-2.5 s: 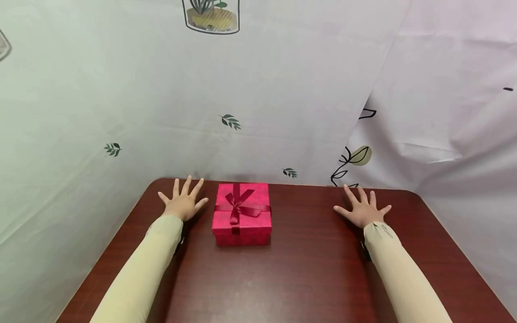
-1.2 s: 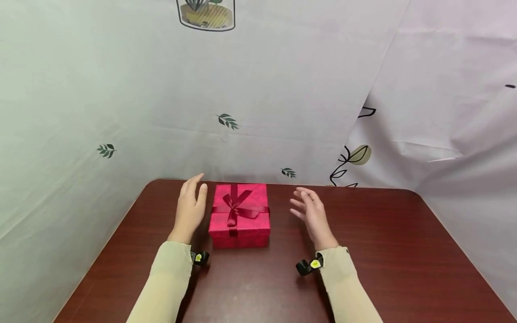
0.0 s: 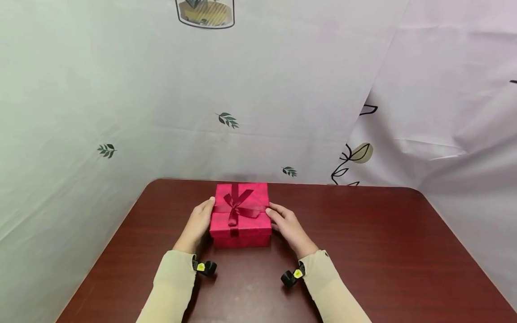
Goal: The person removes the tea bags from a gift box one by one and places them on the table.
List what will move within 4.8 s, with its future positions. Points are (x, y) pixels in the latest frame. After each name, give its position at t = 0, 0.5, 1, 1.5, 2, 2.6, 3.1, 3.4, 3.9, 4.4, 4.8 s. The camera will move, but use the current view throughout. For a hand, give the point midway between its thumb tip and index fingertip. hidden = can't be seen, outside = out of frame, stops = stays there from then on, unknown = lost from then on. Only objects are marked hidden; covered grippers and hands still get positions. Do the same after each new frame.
red gift box lid with ribbon bow: (241, 208) (240, 207) (240, 206) (241, 206) (241, 206) (242, 205) (242, 203) (243, 202) (244, 197) (246, 194) (246, 190)
left hand: (209, 199) (212, 198) (214, 202) (209, 216) (210, 212) (210, 209) (210, 207) (210, 206) (209, 200) (210, 198) (210, 192)
right hand: (263, 208) (262, 208) (263, 209) (263, 215) (264, 215) (265, 213) (266, 211) (266, 211) (268, 206) (267, 202) (276, 193)

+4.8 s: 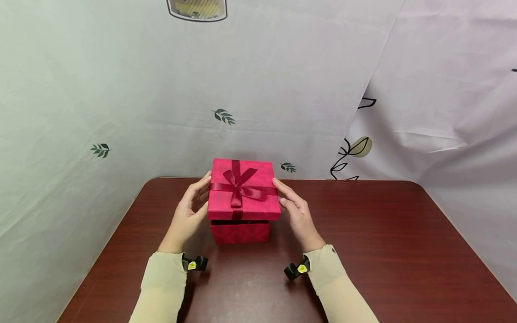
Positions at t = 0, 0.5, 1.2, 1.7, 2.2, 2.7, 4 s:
red gift box lid with ribbon bow: (243, 188) (237, 191) (228, 189) (216, 184) (194, 187) (183, 192) (178, 212)
left hand: (207, 190) (197, 187) (186, 181) (172, 175) (152, 177) (140, 182) (140, 207)
right hand: (273, 190) (265, 195) (253, 204) (243, 204) (217, 206) (199, 215) (186, 237)

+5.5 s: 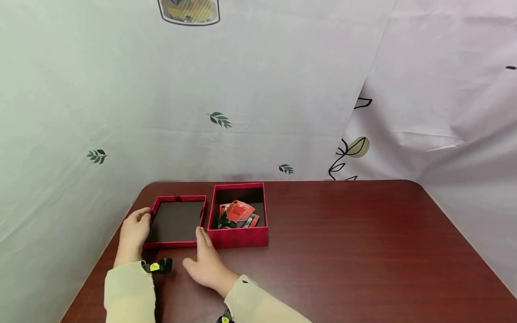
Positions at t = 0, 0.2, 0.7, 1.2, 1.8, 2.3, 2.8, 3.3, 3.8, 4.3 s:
red and black tea bag: (238, 213) (238, 213) (238, 213) (238, 213) (238, 213) (238, 213) (238, 213) (222, 216) (217, 221) (215, 222)
left hand: (139, 212) (140, 207) (169, 194) (201, 195) (213, 204) stops
right hand: (184, 245) (181, 247) (209, 229) (243, 202) (242, 196) (236, 203) (237, 206) (234, 210) (238, 209) (236, 217)

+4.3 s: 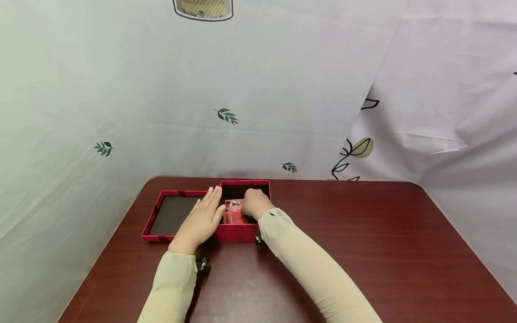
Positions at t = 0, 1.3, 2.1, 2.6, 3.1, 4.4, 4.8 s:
red and black tea bag: (235, 215) (234, 212) (253, 199) (271, 195) (290, 194) (288, 207) (288, 207)
right hand: (241, 213) (237, 203) (261, 189) (283, 186) (301, 185) (298, 198) (298, 198)

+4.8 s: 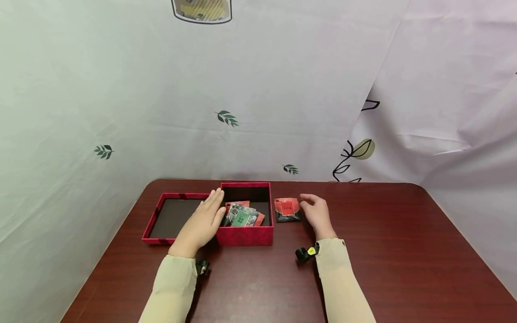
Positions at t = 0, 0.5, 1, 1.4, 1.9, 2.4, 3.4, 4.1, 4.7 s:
green and black tea bag: (242, 218) (242, 218) (242, 218) (242, 218) (242, 218) (239, 218) (235, 216) (241, 208) (255, 201)
right hand: (299, 200) (287, 193) (263, 195) (244, 198) (238, 204) (243, 214) (239, 212) (242, 200) (264, 188)

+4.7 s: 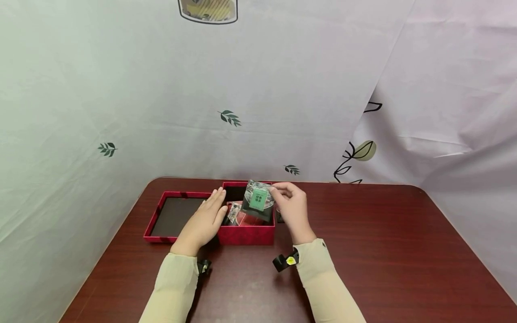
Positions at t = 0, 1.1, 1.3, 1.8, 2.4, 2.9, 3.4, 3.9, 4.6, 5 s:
green and black tea bag: (258, 200) (306, 197) (311, 199) (316, 206) stops
right hand: (266, 188) (316, 184) (322, 189) (328, 197) (328, 199) (327, 198) (325, 193) (306, 188) (261, 195) (243, 201)

